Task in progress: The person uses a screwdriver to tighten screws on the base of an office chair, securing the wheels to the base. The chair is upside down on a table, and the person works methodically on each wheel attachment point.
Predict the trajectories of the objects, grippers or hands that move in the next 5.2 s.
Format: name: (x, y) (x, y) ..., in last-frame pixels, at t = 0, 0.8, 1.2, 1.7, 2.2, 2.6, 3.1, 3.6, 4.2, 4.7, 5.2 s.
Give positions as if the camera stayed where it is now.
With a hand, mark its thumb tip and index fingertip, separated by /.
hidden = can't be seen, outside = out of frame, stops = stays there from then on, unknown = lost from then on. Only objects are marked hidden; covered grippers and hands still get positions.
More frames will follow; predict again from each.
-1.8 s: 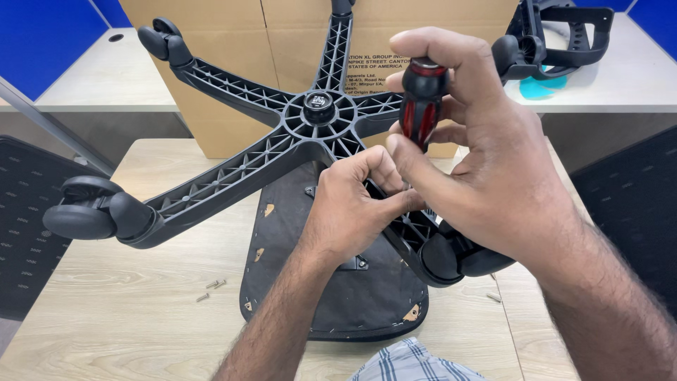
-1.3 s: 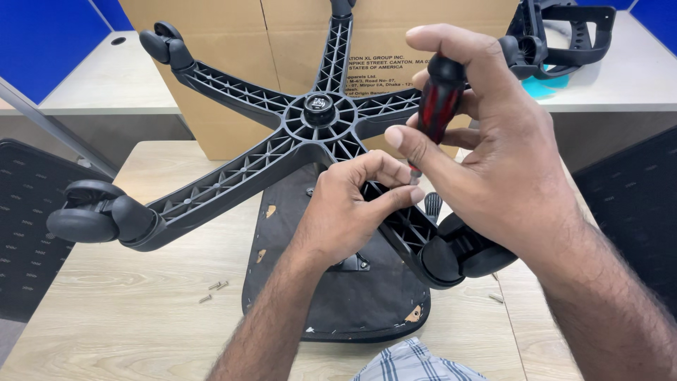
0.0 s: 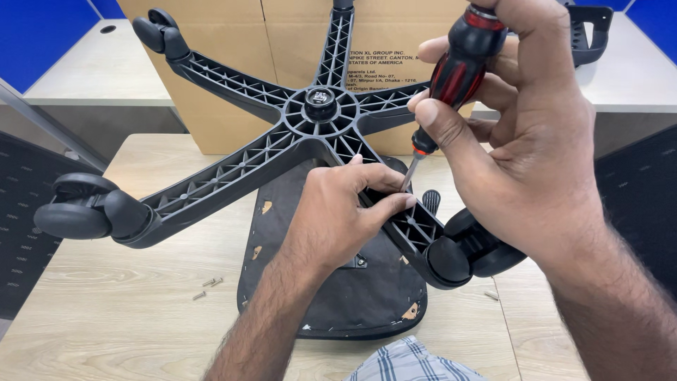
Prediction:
red and black screwdriver: (450, 93) (424, 83) (402, 109) (396, 111) (399, 113) (398, 117) (390, 118) (381, 125) (393, 108) stops
left hand: (407, 201)/(403, 189) (407, 202)/(397, 192) (401, 198)/(387, 193) (396, 166)/(398, 139) (400, 160)/(404, 133) (390, 160)/(393, 128) (401, 162)/(392, 136) (395, 166)/(383, 139) (398, 158)/(392, 127) (382, 159)/(390, 120) (390, 160)/(402, 125)
right hand: (435, 103)/(485, 30) (403, 103)/(432, 2) (391, 128)/(397, 36) (390, 131)/(385, 36) (387, 131)/(388, 37) (388, 137)/(390, 39) (370, 141)/(376, 47) (367, 160)/(370, 50) (374, 132)/(381, 27) (384, 133)/(384, 27) (375, 133)/(373, 37)

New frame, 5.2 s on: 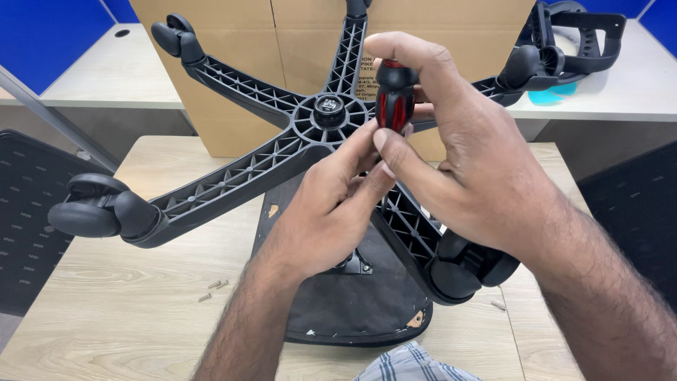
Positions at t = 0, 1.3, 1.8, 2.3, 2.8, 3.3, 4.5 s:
red and black screwdriver: (394, 116) (385, 119) (383, 121) (391, 117) (389, 115) (379, 121) (393, 116)
right hand: (378, 140)/(377, 47) (366, 138)/(366, 52) (366, 137)/(367, 49) (372, 140)/(379, 46) (384, 132)/(382, 38) (377, 134)/(367, 51) (381, 124)/(379, 50)

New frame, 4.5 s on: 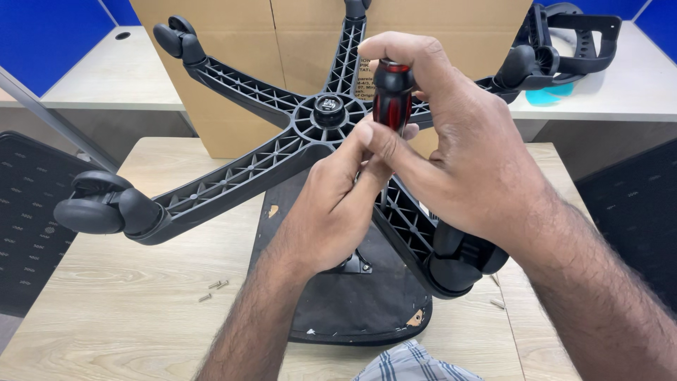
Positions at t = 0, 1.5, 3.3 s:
red and black screwdriver: (391, 116) (386, 117) (375, 129)
left hand: (386, 155)/(399, 144) (385, 165)/(391, 132) (399, 168)/(388, 147)

